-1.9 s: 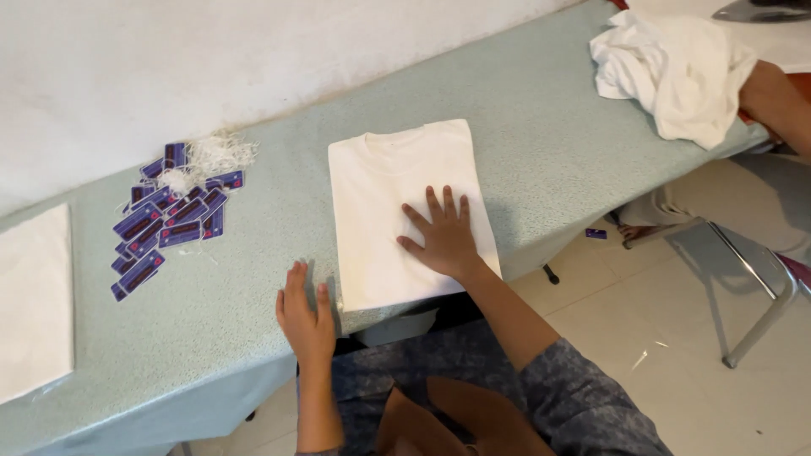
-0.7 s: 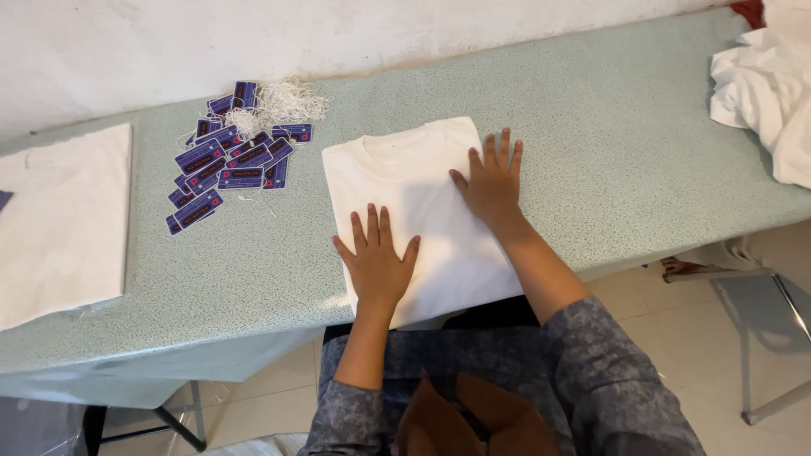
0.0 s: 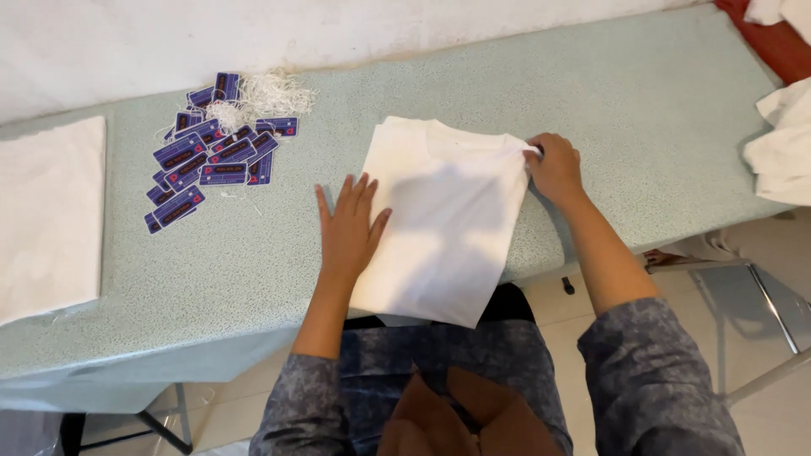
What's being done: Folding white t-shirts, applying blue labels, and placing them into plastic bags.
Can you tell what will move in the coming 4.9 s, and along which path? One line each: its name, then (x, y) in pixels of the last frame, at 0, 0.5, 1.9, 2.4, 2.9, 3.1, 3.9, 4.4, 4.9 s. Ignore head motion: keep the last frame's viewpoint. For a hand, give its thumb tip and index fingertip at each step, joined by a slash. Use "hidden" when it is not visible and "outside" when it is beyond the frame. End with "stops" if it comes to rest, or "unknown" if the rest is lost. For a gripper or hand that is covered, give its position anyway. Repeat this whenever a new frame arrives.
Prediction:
white t-shirt: (440, 218) (563, 195) (505, 302) (444, 323) (423, 202) (432, 191) stops
left hand: (394, 207)/(377, 183) (474, 250)/(461, 221) (472, 393)/(453, 335) (208, 342)/(220, 338) (260, 57)/(212, 43) (392, 212)/(357, 186) (370, 151)/(347, 127) (369, 153)/(347, 129) (363, 177)/(334, 150)
right hand: (525, 150)/(529, 144) (674, 177)/(697, 188) (516, 221)/(510, 199) (617, 185)/(623, 178) (574, 79)/(606, 47) (514, 178)/(521, 150) (476, 211)/(473, 201) (495, 220)/(494, 212) (577, 332)/(562, 308)

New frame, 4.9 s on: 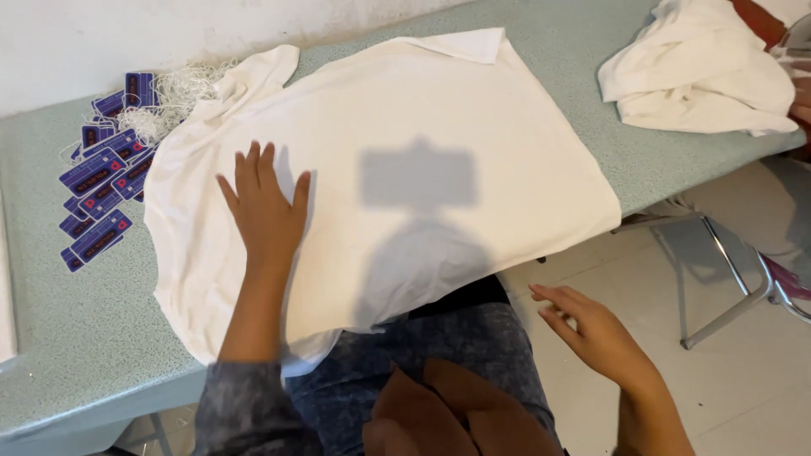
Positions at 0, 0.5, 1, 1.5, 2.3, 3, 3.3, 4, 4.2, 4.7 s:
white t-shirt: (378, 190) (378, 190) (378, 190) (378, 190) (378, 194) (381, 219) (380, 185) (383, 178) stops
left hand: (305, 175)/(269, 148) (289, 258)/(245, 235) (286, 262)/(244, 234) (288, 259)/(244, 231) (267, 357)/(233, 347) (247, 442)/(259, 418) (153, 290)/(176, 262) (250, 310)/(198, 292) (243, 314)/(179, 301) (197, 325)/(175, 330)
right hand: (543, 311)/(527, 287) (543, 150)/(563, 130) (490, 118)/(496, 91) (524, 113)/(539, 88) (616, 230)/(595, 234) (645, 237)/(666, 213) (633, 166)/(617, 165) (530, 182)/(552, 155) (555, 168)/(577, 148) (259, 251)/(288, 237)

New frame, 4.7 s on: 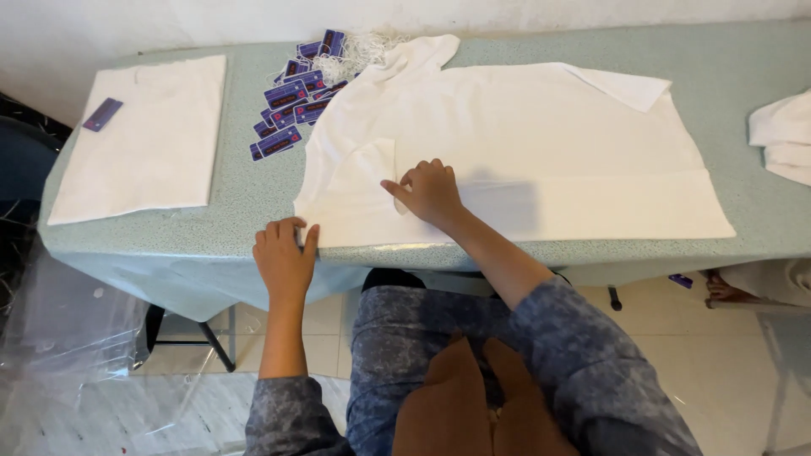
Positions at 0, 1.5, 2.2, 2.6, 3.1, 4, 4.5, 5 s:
white t-shirt: (501, 158) (497, 152) (497, 152) (504, 149) (514, 125) (526, 171) (521, 168) (521, 140)
left hand: (318, 230)/(301, 229) (394, 194)/(393, 173) (368, 124)/(360, 118) (382, 75)/(368, 71) (351, 16)/(349, 23) (333, 174)/(334, 169) (328, 146)/(326, 145) (321, 40)/(319, 40)
right hand: (384, 186)/(406, 186) (391, 214)/(392, 187) (643, 131)/(661, 123) (633, 100)/(642, 89) (679, 63)/(677, 61) (690, 150)/(682, 151) (698, 120)/(690, 120) (706, 62)/(700, 55)

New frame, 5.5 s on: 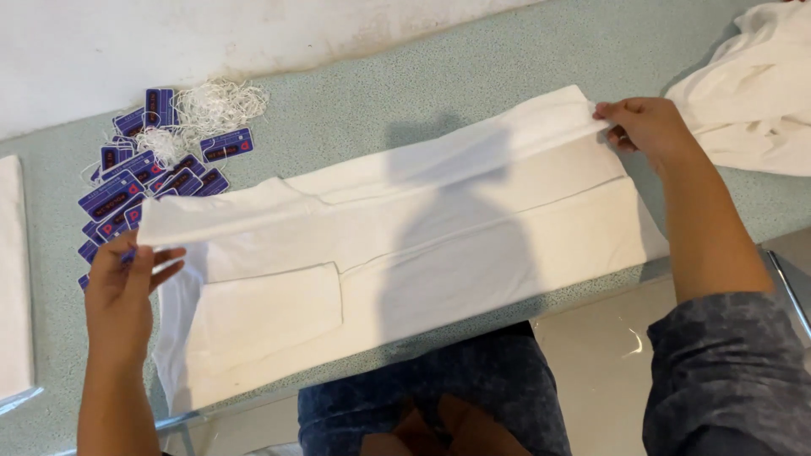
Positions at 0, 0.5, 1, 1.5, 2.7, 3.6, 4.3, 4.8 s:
left hand: (143, 251)/(143, 236) (190, 298)/(173, 270) (412, 194)/(404, 163) (410, 204)/(394, 156) (210, 258)/(178, 266) (216, 254)/(166, 229) (211, 251)/(172, 225) (201, 377)/(200, 394)
right hand: (599, 107)/(597, 119) (605, 140)/(605, 127) (514, 155)/(531, 124) (512, 171)/(551, 123) (460, 165)/(463, 144) (323, 211)/(316, 193) (280, 249)/(281, 203) (245, 427)/(188, 353)

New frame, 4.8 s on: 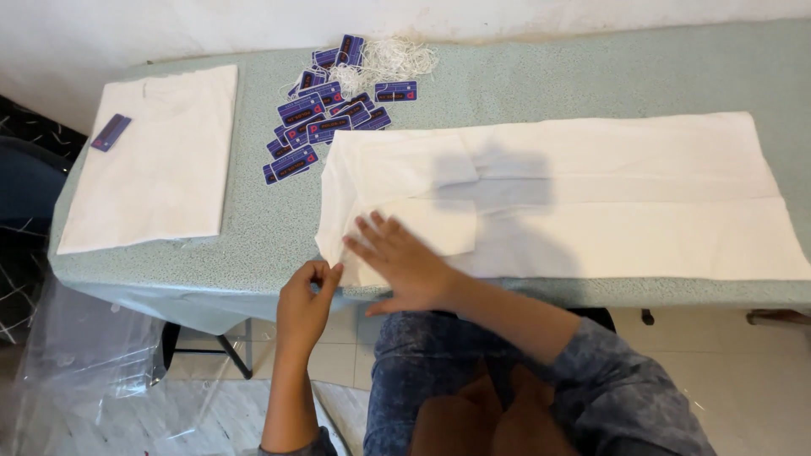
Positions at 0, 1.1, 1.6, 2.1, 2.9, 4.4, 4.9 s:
white t-shirt: (551, 203) (614, 235) (586, 216) (540, 218) (519, 223) stops
blue label with string: hidden (330, 171) (330, 171) (330, 171) (330, 171) (431, 103) (438, 127)
left hand: (341, 265)/(333, 281) (546, 114)/(535, 103) (535, 153)/(522, 142) (452, 127)/(434, 137) (514, 186)/(477, 148) (442, 108)/(430, 106) (450, 123)/(448, 120)
right hand: (366, 316)/(345, 239) (808, 237)/(732, 205) (703, 167)/(694, 173) (567, 109)/(572, 119) (529, 167)/(552, 141) (487, 136)/(477, 142) (517, 129)/(508, 117)

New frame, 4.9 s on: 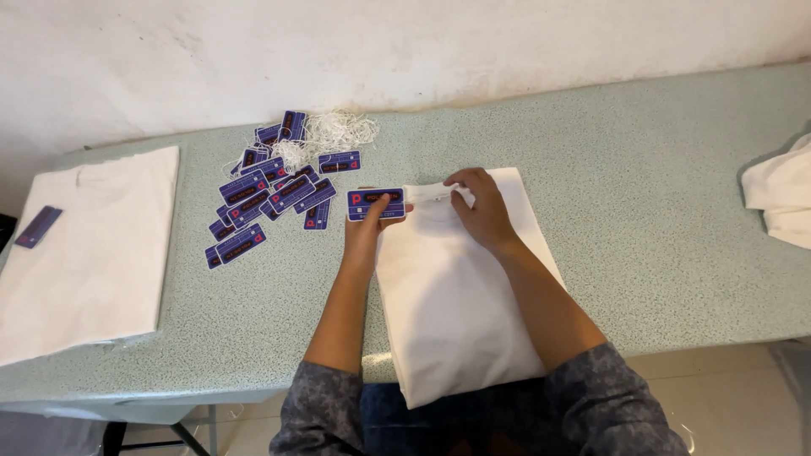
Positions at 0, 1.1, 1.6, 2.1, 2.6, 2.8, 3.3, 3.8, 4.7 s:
blue label with string: (376, 204) (392, 203) (419, 223) (445, 241) (448, 250) (451, 252) (451, 257) (450, 246) (450, 246)
left hand: (391, 195)/(390, 191) (401, 196)/(415, 176) (424, 217)/(437, 198) (437, 222)/(434, 192) (429, 232)/(441, 195) (435, 238)/(443, 193) (414, 204)/(422, 193) (432, 227)/(419, 222) (419, 213)/(417, 211)
right hand: (456, 194)/(446, 183) (451, 181)/(442, 181) (464, 184)/(461, 180) (450, 194)/(452, 192) (447, 225)/(449, 212) (450, 221)/(451, 210) (446, 233)/(447, 220) (460, 199)/(463, 188) (471, 203)/(475, 199)

